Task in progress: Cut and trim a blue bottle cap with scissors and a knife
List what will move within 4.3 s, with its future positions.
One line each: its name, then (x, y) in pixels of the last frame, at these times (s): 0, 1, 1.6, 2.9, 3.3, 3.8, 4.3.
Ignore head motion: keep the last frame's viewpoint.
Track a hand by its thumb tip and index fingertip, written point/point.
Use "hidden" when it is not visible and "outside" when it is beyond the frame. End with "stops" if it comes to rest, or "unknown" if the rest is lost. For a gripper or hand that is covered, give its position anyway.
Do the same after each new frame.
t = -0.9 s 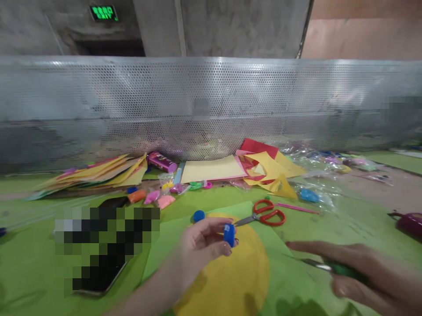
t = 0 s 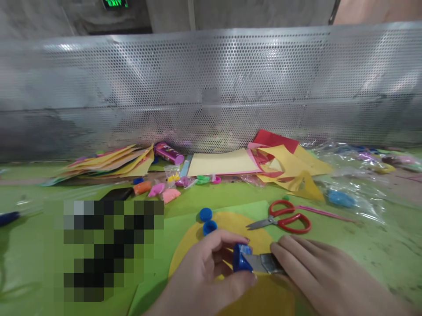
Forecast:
blue bottle cap: (243, 259) (247, 273) (241, 253) (237, 235) (241, 244) (243, 269) (242, 267)
green-handled utility knife: (274, 263) (274, 275) (266, 254) (279, 229) (269, 247) (269, 275) (263, 265)
left hand: (255, 274)/(247, 243) (266, 299)/(255, 261) (259, 274)/(247, 251) (247, 258)/(244, 224) (240, 257)/(249, 231) (249, 269)/(251, 270) (245, 261)/(254, 269)
right hand: (297, 258)/(275, 266) (290, 266)/(270, 268) (270, 247)/(265, 248) (265, 234)/(262, 220) (262, 249)/(269, 264) (272, 271)/(281, 289) (258, 270)/(274, 276)

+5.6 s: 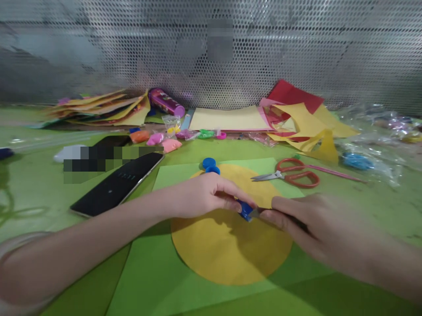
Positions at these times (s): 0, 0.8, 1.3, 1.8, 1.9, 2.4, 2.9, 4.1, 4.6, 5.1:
left hand: (240, 208)/(256, 208) (238, 209)/(253, 212) (238, 209)/(254, 212) (239, 209)/(256, 214) (237, 208)/(256, 213) (235, 208)/(255, 215) (239, 208)/(256, 215) (232, 206)/(256, 214) (233, 207)/(255, 216) (234, 208)/(256, 218)
right hand: (259, 217)/(276, 223) (264, 213)/(285, 231) (261, 214)/(285, 232) (259, 213)/(281, 233) (259, 213)/(282, 233) (261, 214)/(283, 234) (262, 215)/(284, 233) (260, 216)/(279, 233) stops

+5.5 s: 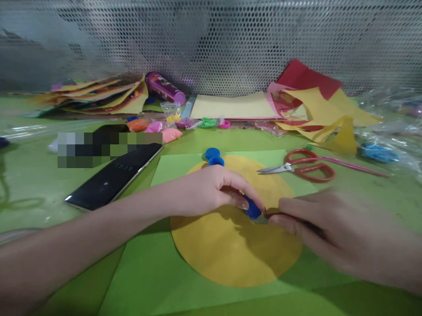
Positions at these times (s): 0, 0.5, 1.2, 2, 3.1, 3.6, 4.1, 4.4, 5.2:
green-handled utility knife: (290, 217) (285, 213) (284, 215) (282, 217) (281, 211) (281, 210) (281, 209) (280, 211) (286, 210)
left hand: (243, 203)/(264, 214) (244, 203)/(263, 213) (237, 202)/(263, 217) (237, 202)/(263, 217) (247, 200)/(264, 209) (253, 205)/(266, 209) (252, 202)/(266, 211) (255, 204)/(264, 215) (258, 202)/(270, 215)
right hand: (273, 217)/(290, 235) (273, 214)/(291, 229) (274, 212)/(283, 228) (272, 217)/(278, 230) (275, 212)/(283, 221) (275, 212)/(282, 220) (274, 210)/(285, 222) (277, 213)/(286, 227) (285, 214)/(297, 223)

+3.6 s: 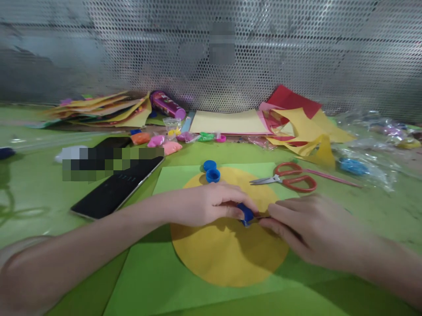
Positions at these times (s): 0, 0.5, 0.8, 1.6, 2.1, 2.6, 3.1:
left hand: (244, 213)/(256, 217) (244, 210)/(256, 218) (247, 212)/(255, 222) (249, 210)/(260, 222) (250, 208)/(265, 219) (246, 204)/(266, 216) (249, 204)/(266, 217)
right hand: (263, 218)/(271, 227) (263, 217)/(273, 228) (265, 219)/(275, 233) (272, 220)/(284, 229) (275, 219)/(288, 231) (272, 217)/(284, 228) (271, 219)/(283, 229)

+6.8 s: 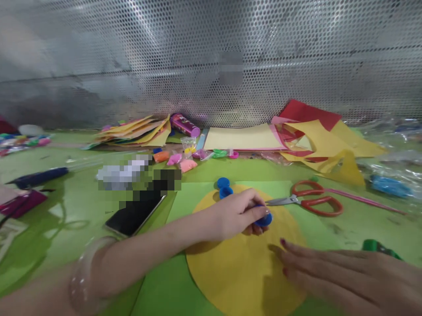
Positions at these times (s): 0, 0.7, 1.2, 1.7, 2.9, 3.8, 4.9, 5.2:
blue bottle cap: (263, 217) (258, 215) (273, 236) (279, 249) (282, 255) (281, 242) (266, 222) (253, 219)
green-handled utility knife: (373, 248) (373, 277) (332, 279) (345, 309) outside (347, 306) (322, 241) (346, 265)
left hand: (270, 209)/(264, 214) (266, 206)/(264, 212) (277, 247)/(275, 233) (275, 260)/(289, 246) (280, 271)/(289, 249) (284, 257)/(292, 238) (286, 241)/(278, 212) (262, 236)/(266, 216)

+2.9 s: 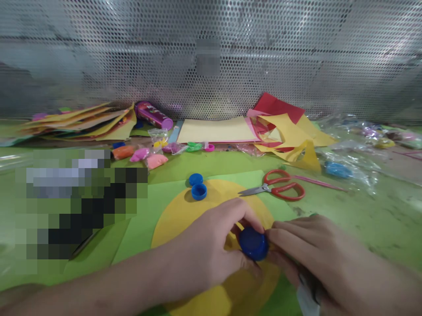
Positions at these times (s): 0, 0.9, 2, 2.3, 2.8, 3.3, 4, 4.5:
blue bottle cap: (253, 243) (253, 231) (238, 213) (227, 211) (245, 226) (245, 227) (246, 233) (246, 240)
green-handled utility knife: (310, 290) (307, 279) (288, 226) (306, 245) (307, 256) (296, 252) (281, 247) (277, 254)
left hand: (251, 259)/(259, 237) (255, 244)/(262, 226) (257, 230)/(250, 202) (235, 227)/(240, 206) (260, 236)/(255, 216) (267, 248)/(247, 219) (263, 252)/(246, 226) (248, 248)/(248, 228)
right hand: (291, 260)/(288, 275) (274, 247)/(271, 245) (268, 228)/(262, 192) (299, 217)/(267, 209) unknown

